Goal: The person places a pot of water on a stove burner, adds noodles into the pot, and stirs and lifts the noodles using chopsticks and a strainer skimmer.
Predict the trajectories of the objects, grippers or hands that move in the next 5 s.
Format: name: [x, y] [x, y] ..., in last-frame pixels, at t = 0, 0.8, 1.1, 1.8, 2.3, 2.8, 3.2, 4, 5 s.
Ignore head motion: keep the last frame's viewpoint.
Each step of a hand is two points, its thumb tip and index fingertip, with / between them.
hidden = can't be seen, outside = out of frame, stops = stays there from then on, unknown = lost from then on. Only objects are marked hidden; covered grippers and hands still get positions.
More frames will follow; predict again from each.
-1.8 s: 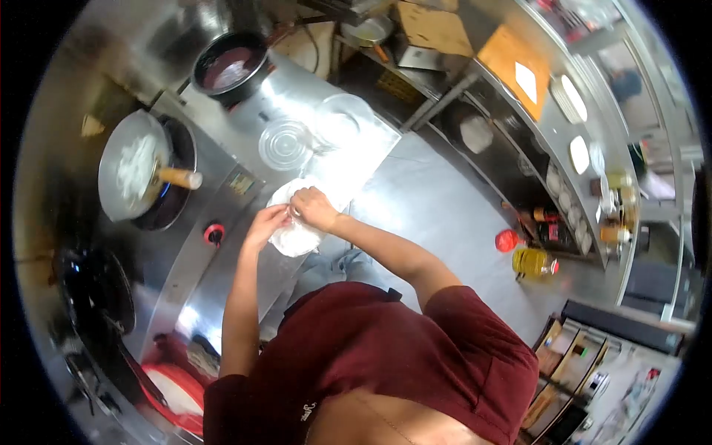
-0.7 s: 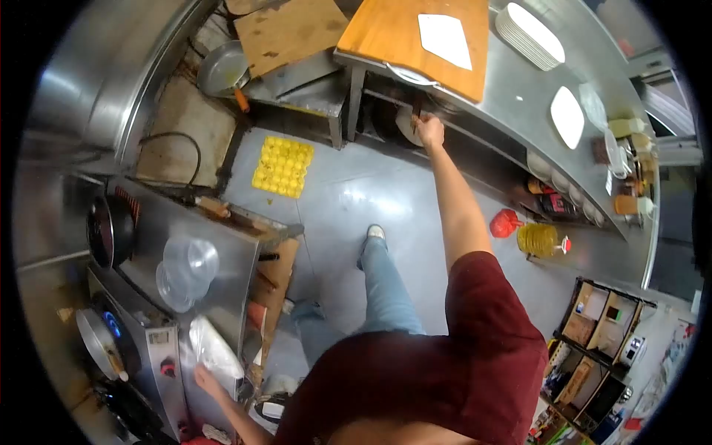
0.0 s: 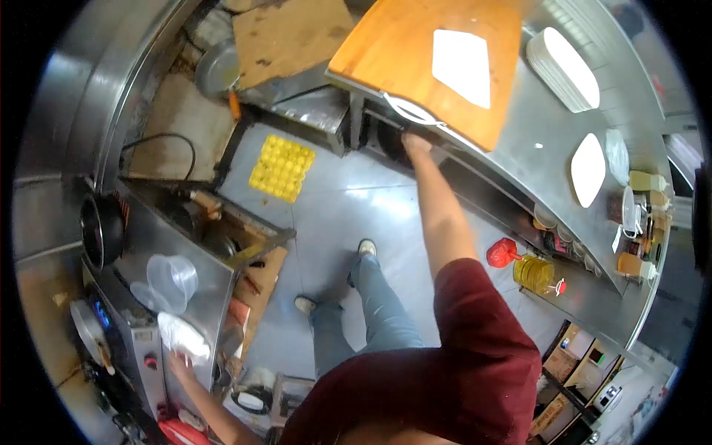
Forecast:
pair of wooden chopsticks: hidden hidden [399, 162] [142, 372] [70, 362] [76, 338] [76, 345] [80, 352] [85, 352]
left hand: [168, 353]/[173, 351] [219, 366]/[220, 364] [244, 351]/[246, 347] [173, 393]/[185, 391] [131, 412]/[128, 406] [148, 418]/[147, 412] [149, 416]/[149, 410] [150, 413]/[150, 408] [149, 409]/[151, 403]
right hand: [409, 127]/[417, 121] [409, 121]/[417, 119] [400, 146]/[401, 152] [131, 377]/[130, 364] [66, 361]/[67, 357] [75, 339]/[75, 336] [75, 346]/[76, 344] [80, 354]/[81, 352] [83, 352]/[83, 350]

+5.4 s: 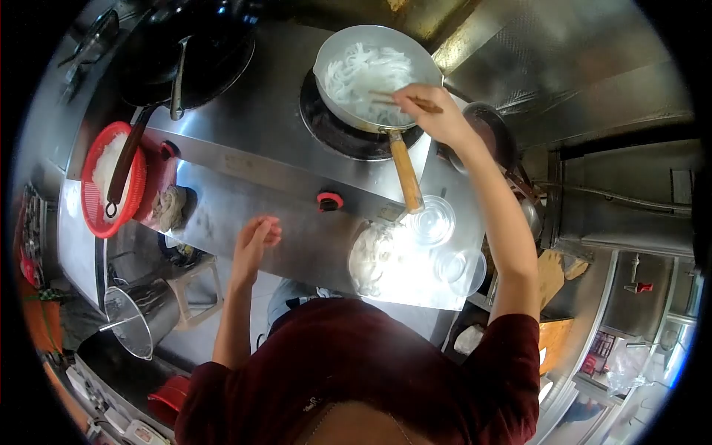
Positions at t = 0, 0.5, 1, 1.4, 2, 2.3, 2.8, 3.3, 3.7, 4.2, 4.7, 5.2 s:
white plastic bag of noodles: [379, 259] [379, 259] [379, 259] [379, 259] [379, 258] [379, 259] [372, 251] [442, 359] [388, 444] outside outside outside
pair of wooden chopsticks: [405, 100] [406, 82] [399, 78] [424, 69] [565, 230] [523, 365] [443, 436] outside outside outside outside outside
loose white noodles: [368, 80] [366, 80] [370, 85] [371, 86] [383, 90] [383, 90] [383, 90] hidden hidden hidden hidden hidden
left hand: [267, 221]/[276, 220] [277, 217]/[286, 218] [279, 215]/[288, 215] [293, 219]/[302, 218] [384, 278]/[390, 257] [395, 282]/[404, 264] [398, 281]/[392, 268] [458, 389]/[451, 384] outside outside outside outside
right hand: [401, 102]/[397, 97] [401, 79]/[398, 77] [392, 74]/[389, 72] [420, 64]/[416, 63] [555, 202]/[549, 184] [530, 385]/[526, 372] [445, 444]/[441, 438] outside outside outside outside outside

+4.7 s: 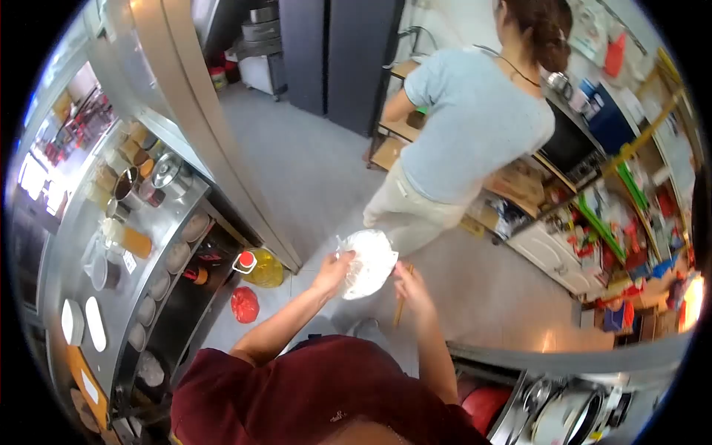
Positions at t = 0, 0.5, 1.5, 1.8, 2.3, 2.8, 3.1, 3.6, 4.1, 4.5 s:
white plastic bag of noodles: [366, 263] [303, 156] [277, 47] [277, 31] outside outside hidden hidden hidden hidden
pair of wooden chopsticks: [402, 298] [309, 87] outside outside outside [356, 12] [352, 9] [328, 5] [315, 87] [336, 177]
dark gray refrigerator door: [359, 61] [359, 61] [381, 12] [390, 1] outside [420, 5] [411, 5] outside [360, 8] hidden
left hand: [352, 252]/[355, 257] [292, 152]/[295, 159] [272, 42]/[270, 48] [274, 27]/[273, 31] outside outside outside outside [366, 3]/[371, 2] [418, 107]/[420, 112]
right hand: [400, 262]/[395, 267] [303, 90]/[307, 95] outside outside outside [366, 2]/[375, 8] outside/[369, 8] [339, 1]/[343, 2] [320, 81]/[316, 94] [331, 179]/[334, 184]

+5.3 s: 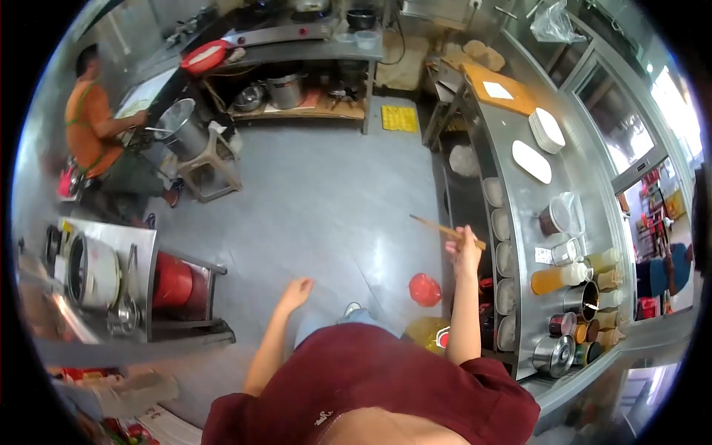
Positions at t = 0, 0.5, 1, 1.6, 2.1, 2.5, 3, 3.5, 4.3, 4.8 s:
pair of wooden chopsticks: [448, 231] [426, 103] [495, 80] [527, 36] [487, 13] [376, 24] outside outside outside outside
left hand: [312, 283]/[311, 281] [302, 151]/[298, 158] [416, 59]/[416, 62] [374, 98]/[376, 101] [395, 65]/[395, 71] [368, 10]/[369, 10] [292, 14]/[291, 15] [283, 7]/[282, 8] stops
right hand: [468, 228]/[459, 231] [441, 100]/[435, 104] [509, 70]/[502, 74] [525, 13]/[529, 17] [492, 0]/[493, 2] [367, 22]/[363, 22] outside outside outside outside

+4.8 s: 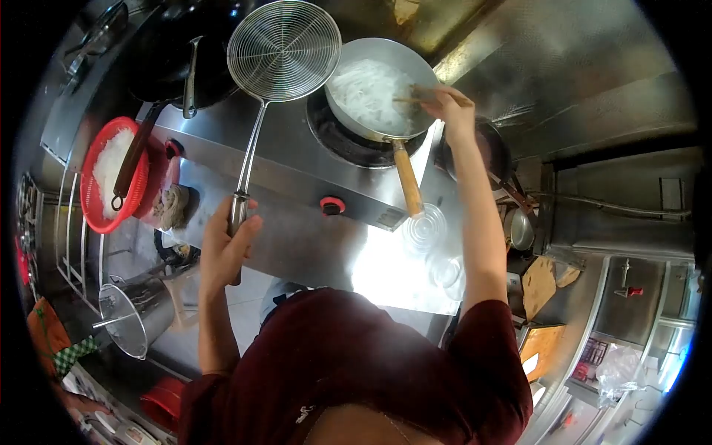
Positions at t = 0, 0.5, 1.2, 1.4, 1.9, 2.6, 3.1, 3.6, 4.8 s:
pair of wooden chopsticks: [432, 97] [377, 109] [415, 92] [403, 108] [434, 109] [430, 102] [427, 118] [417, 96] [455, 122]
metal wire skimmer: [264, 108] [261, 114] [356, 56] [365, 56] [350, 83] [372, 106] [375, 88] [349, 86] [283, 109]
loose white noodles: [372, 93] [372, 89] [379, 97] [380, 98] [383, 101] [396, 108] [395, 101] [384, 101] [358, 110]
left hand: [255, 219]/[252, 208] [256, 223]/[252, 211] [303, 98]/[281, 91] [307, 102]/[285, 98] [310, 111]/[296, 103] [329, 128]/[304, 132] [319, 145]/[305, 124] [305, 171]/[295, 151] [278, 179]/[273, 168]
right hand: [439, 91]/[435, 88] [382, 107]/[377, 105] [419, 78]/[411, 83] [407, 103]/[401, 103] [442, 98]/[436, 100] [437, 92]/[430, 93] [431, 112]/[424, 110] [421, 84]/[413, 85] [475, 116]/[465, 113]

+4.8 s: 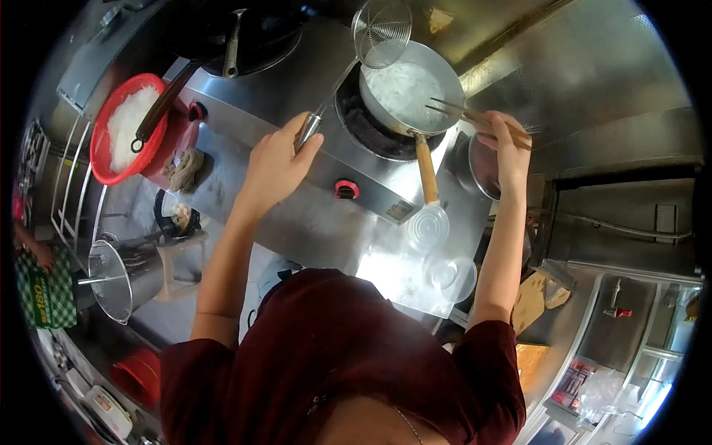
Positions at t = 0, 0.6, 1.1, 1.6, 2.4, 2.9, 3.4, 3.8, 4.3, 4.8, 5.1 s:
pair of wooden chopsticks: [478, 120] [454, 108] [552, 203] [387, 240] [478, 257] [427, 101] [463, 109] [475, 118] [449, 110] [444, 114] [495, 129]
metal wire skimmer: [355, 65] [363, 66] [370, 60] [389, 63] [394, 53] [401, 65] [410, 77] [392, 89] [383, 93] [393, 97] [399, 97]
loose white noodles: [402, 90] [408, 92] [416, 94] [416, 94] [416, 94] [419, 90] [431, 97] [433, 89] [422, 87] [428, 87] [429, 81]
left hand: [317, 139]/[312, 129] [322, 135]/[316, 122] [329, 127]/[318, 114] [338, 124]/[329, 112] [339, 76]/[342, 55] [368, 76]/[363, 69] [386, 65]/[369, 63] [373, 90]/[356, 99] [366, 97]/[351, 109] [372, 103]/[362, 114] [369, 115]/[367, 125]
right hand: [497, 117]/[489, 113] [463, 100]/[457, 100] [583, 215]/[561, 203] [355, 211]/[362, 208] [507, 234]/[496, 237] [434, 103]/[430, 99] [476, 102]/[471, 101] [486, 114]/[480, 112] [465, 115]/[459, 112] [454, 118]/[449, 112] [516, 133]/[507, 131]

